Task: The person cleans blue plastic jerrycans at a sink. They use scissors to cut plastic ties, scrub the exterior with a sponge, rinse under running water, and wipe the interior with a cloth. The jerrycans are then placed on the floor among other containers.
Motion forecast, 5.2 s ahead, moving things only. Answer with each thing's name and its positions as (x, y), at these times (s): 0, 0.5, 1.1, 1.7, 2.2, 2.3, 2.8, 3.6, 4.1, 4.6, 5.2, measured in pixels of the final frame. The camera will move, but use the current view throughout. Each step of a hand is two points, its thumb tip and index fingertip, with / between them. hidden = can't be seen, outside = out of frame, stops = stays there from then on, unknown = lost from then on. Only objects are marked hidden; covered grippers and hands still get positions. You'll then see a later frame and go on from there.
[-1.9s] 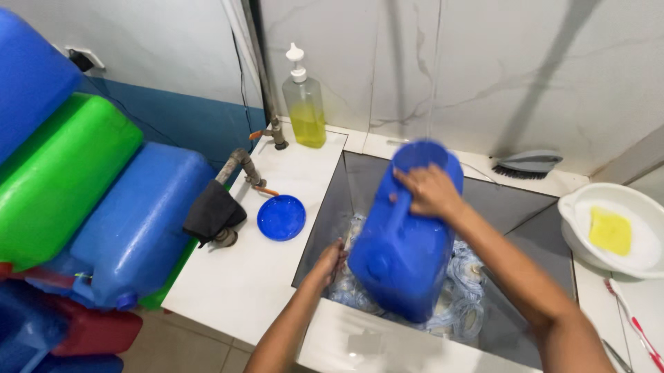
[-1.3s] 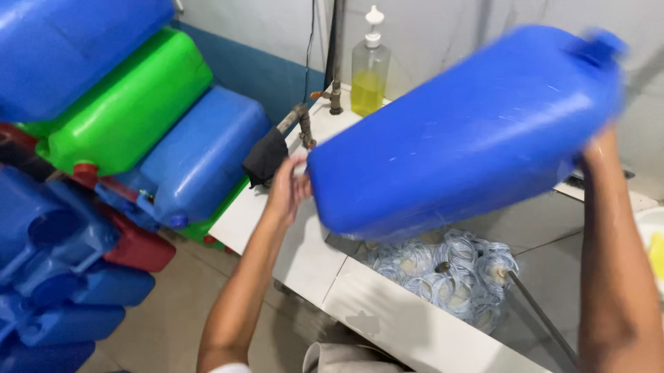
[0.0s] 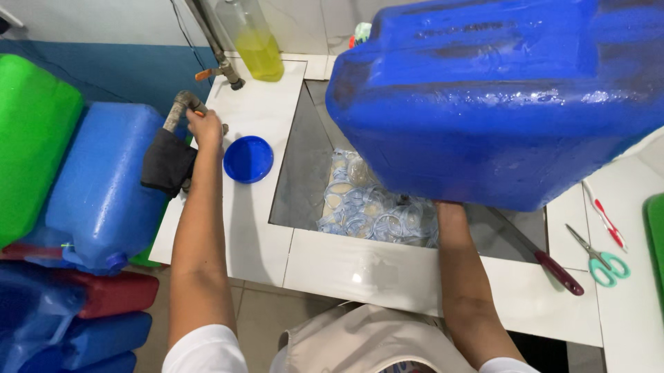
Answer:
royal blue jerrycan: (493, 104) (490, 114) (486, 104) (451, 82) (416, 145) (432, 165) (455, 197) (455, 216) (455, 216) (460, 218) (449, 211)
round blue jerrycan lid: (248, 159) (248, 159) (248, 159) (248, 159) (248, 159) (253, 157) (313, 114) (378, 61) (457, 127) (535, 232) (535, 216)
orange valve lever on bent pipe: (200, 114) (209, 120) (220, 128) (231, 135) stops
orange valve lever on straight pipe: (204, 75) (204, 75) (204, 75) (204, 75) (204, 75) (204, 75) (204, 75) (204, 75) (218, 90) (225, 94) (225, 94)
left hand: (211, 103)/(191, 97) (214, 105)/(190, 96) (258, 134)/(226, 113) (309, 84)/(322, 62) (290, 164)/(270, 141) (288, 161)/(274, 150) (322, 122)/(317, 117) (389, 90)/(396, 75) (238, 87)/(215, 72) (448, 217)/(434, 201) (451, 217)/(448, 203)
right hand: (439, 138)/(428, 136) (438, 140)/(428, 138) (437, 134)/(427, 133) (443, 102)/(428, 101) (529, 131)/(557, 122) (485, 136)/(509, 121) (492, 207)/(494, 173) (395, 98)/(383, 80) (470, 117)/(485, 109) (563, 223)/(581, 208) (514, 180)/(554, 160)

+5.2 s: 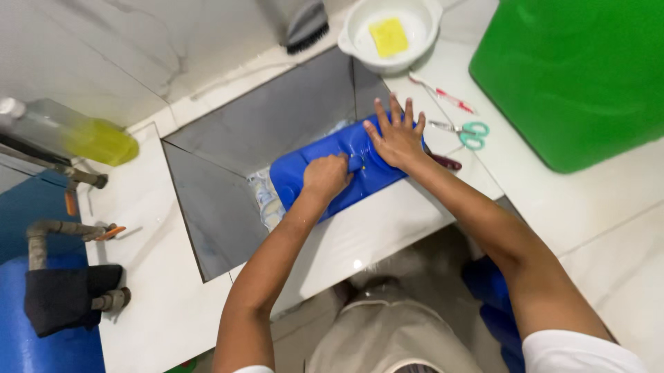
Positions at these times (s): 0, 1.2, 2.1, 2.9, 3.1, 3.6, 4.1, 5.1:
royal blue jerrycan: (342, 171) (295, 337) (365, 367) outside outside outside outside hidden
round blue jerrycan lid: (392, 135) hidden (347, 323) outside outside outside outside hidden
blue jerrycan with dark blue lid: (486, 282) (556, 347) (476, 322) outside outside outside outside hidden
left hand: (350, 174)/(341, 164) outside outside outside outside outside outside outside
right hand: (369, 116)/(385, 83) (494, 328)/(496, 319) (459, 354)/(466, 345) outside outside outside outside (207, 359)/(204, 355)

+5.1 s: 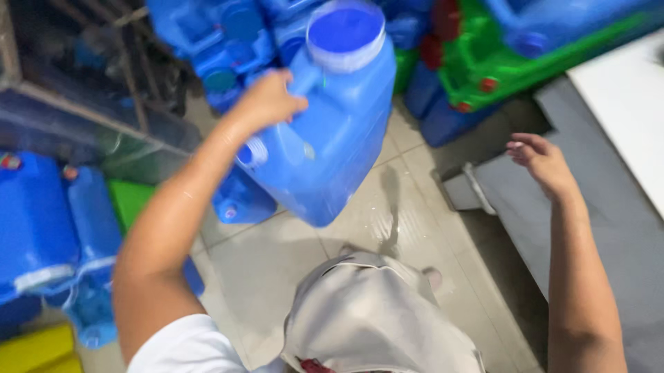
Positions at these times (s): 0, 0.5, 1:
light blue jerrycan with white-rimmed lid: (322, 119) (587, 172) outside
right hand: (518, 147)/(512, 140) outside outside

